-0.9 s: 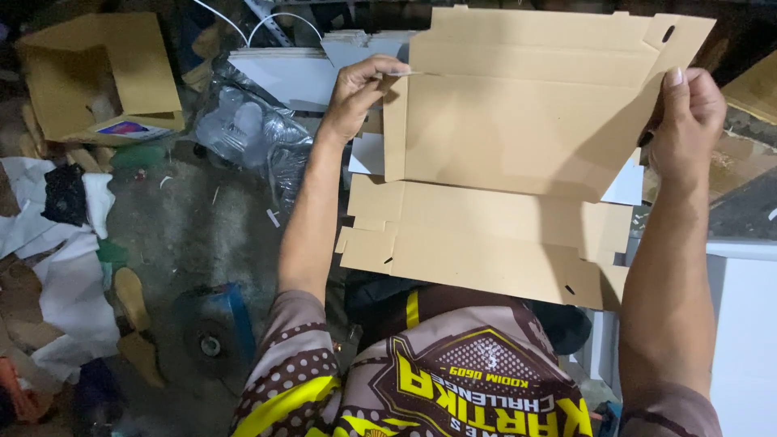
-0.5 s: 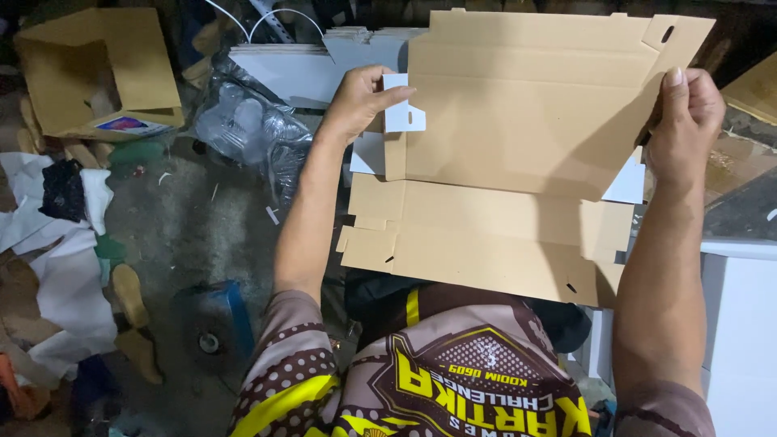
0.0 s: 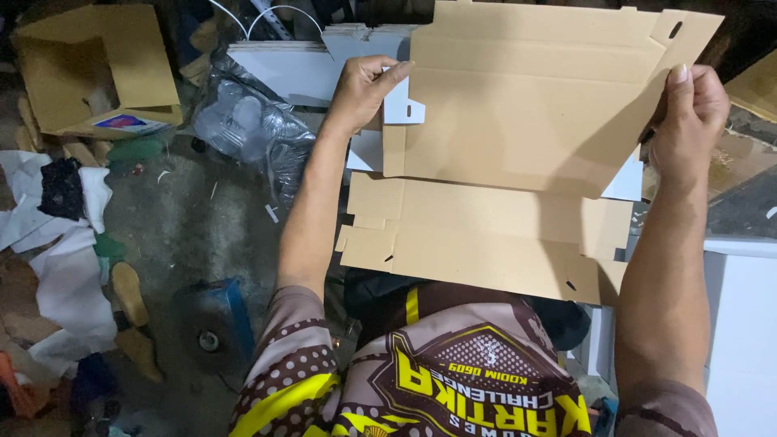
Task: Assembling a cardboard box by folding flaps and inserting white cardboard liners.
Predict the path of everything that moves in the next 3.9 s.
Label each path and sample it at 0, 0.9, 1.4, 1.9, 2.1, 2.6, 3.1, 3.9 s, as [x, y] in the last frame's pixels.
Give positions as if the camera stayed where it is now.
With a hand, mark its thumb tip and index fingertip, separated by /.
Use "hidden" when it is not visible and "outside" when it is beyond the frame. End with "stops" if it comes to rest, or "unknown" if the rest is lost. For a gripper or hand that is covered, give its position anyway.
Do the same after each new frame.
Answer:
brown and white cardboard box blank: [505, 158] [503, 158] [497, 158] [497, 160] [494, 163] [498, 173] stops
left hand: [410, 67]/[398, 89] [388, 40]/[391, 60] [395, 50]/[374, 81] [390, 52]/[372, 87] [389, 51]/[373, 87] [422, 89]/[423, 79] [426, 95]/[422, 78] [426, 97]/[428, 79]
right hand: [681, 70]/[670, 86] [685, 66]/[668, 89] [602, 43]/outside unknown

